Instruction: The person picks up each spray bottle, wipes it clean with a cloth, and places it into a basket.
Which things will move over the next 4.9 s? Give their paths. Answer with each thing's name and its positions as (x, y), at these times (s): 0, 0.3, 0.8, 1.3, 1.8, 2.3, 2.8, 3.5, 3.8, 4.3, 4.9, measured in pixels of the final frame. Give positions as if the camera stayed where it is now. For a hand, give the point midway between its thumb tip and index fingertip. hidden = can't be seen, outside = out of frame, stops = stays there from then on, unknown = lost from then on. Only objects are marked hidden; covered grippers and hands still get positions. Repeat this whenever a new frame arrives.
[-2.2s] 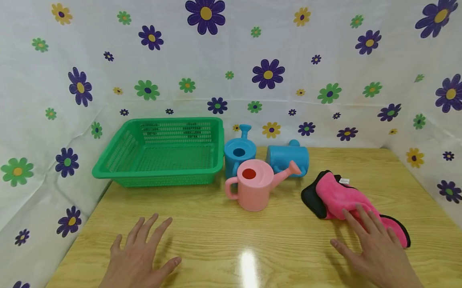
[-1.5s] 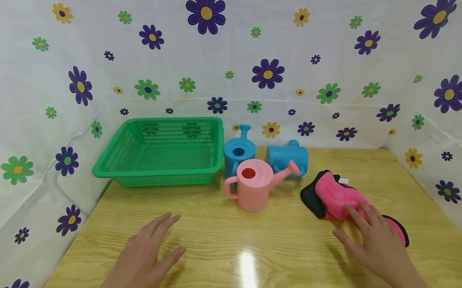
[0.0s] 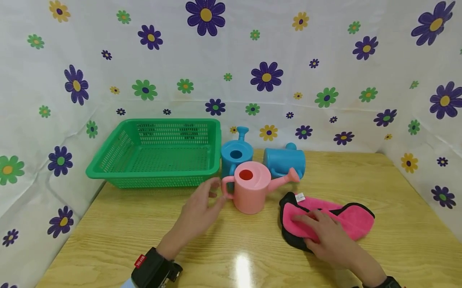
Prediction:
pink watering can: (250, 190) (254, 192) (249, 197) (242, 193) (250, 195) (252, 200) (249, 200) (252, 206) (250, 198) (246, 187) (246, 190)
pink and black cloth: (321, 218) (315, 225) (302, 205) (295, 207) (287, 209) (277, 207) (274, 203) (273, 208) (276, 213) (285, 221) (287, 219)
left hand: (218, 186) (221, 185) (225, 188) (212, 183) (222, 187) (230, 189) (226, 190) (226, 194) (221, 192) (213, 185) (213, 188)
right hand: (287, 222) (286, 222) (283, 190) unknown

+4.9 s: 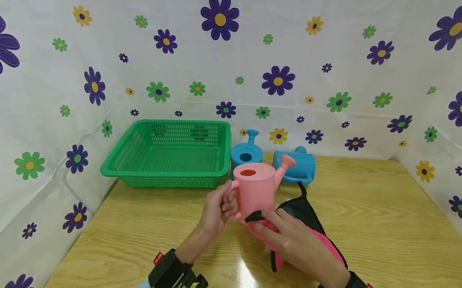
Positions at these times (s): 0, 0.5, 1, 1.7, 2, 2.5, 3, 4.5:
pink watering can: (256, 193) (259, 207) (259, 216) (258, 215) (259, 216) (260, 212) (258, 205) (259, 216)
pink and black cloth: (297, 224) (287, 219) (286, 214) (286, 215) (287, 217) (291, 224) (305, 226) (295, 225)
left hand: (223, 189) (229, 197) (229, 201) (227, 201) (228, 201) (228, 197) (224, 193) (228, 201)
right hand: (248, 226) (255, 216) (262, 209) (262, 211) (263, 212) (260, 218) (257, 225) (259, 224)

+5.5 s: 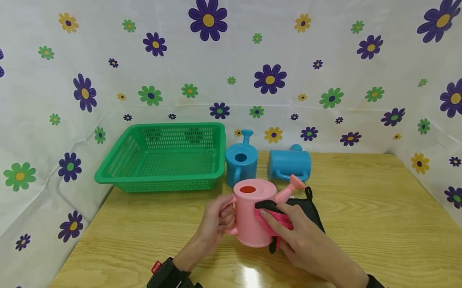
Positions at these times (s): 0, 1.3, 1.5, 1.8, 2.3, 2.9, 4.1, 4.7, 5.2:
pink watering can: (254, 214) (253, 213) (250, 210) (247, 204) (238, 196) (238, 199) (250, 214) (249, 213) (245, 208)
pink and black cloth: (289, 218) (297, 239) (297, 239) (296, 238) (295, 237) (294, 236) (292, 235) stops
left hand: (222, 201) (218, 202) (215, 200) (209, 197) (198, 191) (200, 192) (213, 204) (212, 203) (207, 199)
right hand: (262, 220) (262, 216) (260, 220) (260, 225) (263, 228) (262, 224) (264, 210) (267, 212) (260, 212)

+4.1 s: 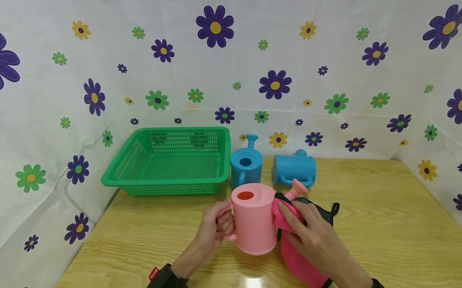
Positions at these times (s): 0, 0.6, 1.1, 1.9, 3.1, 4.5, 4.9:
pink watering can: (255, 219) (254, 218) (250, 213) (242, 203) (254, 218) stops
pink and black cloth: (297, 242) (298, 244) (296, 245) (296, 244) (298, 245) (305, 233) (303, 233)
left hand: (218, 208) (217, 208) (212, 203) (204, 198) (217, 207) stops
right hand: (269, 215) (272, 217) (265, 217) (265, 222) (273, 216) (293, 199) (291, 200)

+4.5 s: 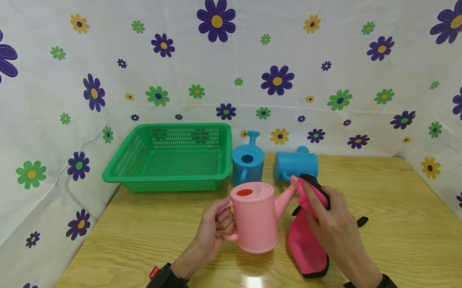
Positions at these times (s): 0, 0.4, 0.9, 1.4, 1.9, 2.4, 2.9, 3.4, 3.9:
pink watering can: (256, 218) (255, 218) (256, 219) (257, 218) (255, 213) (247, 201) (245, 200) (245, 199) (243, 197)
pink and black cloth: (307, 230) (305, 230) (302, 231) (302, 232) (303, 233) (302, 231) (297, 237) (299, 239) (300, 234)
left hand: (217, 205) (217, 205) (217, 205) (219, 204) (215, 202) (209, 200) stops
right hand: (295, 197) (293, 198) (287, 200) (282, 205) (270, 212) (275, 209) (272, 213) (259, 225) (253, 238)

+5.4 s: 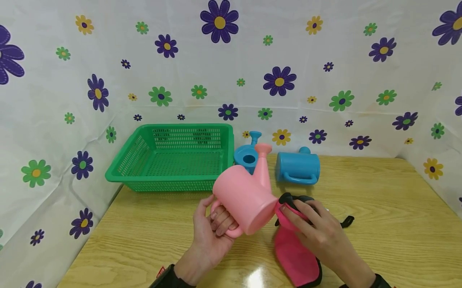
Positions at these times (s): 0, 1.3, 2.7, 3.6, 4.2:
pink watering can: (245, 199) (244, 197) (243, 194) (243, 196) (264, 212)
pink and black cloth: (296, 243) (296, 241) (302, 234) (302, 237) (313, 222)
left hand: (208, 201) (208, 201) (207, 199) (207, 199) (250, 221)
right hand: (275, 213) (272, 214) (258, 232) (287, 204) (280, 191)

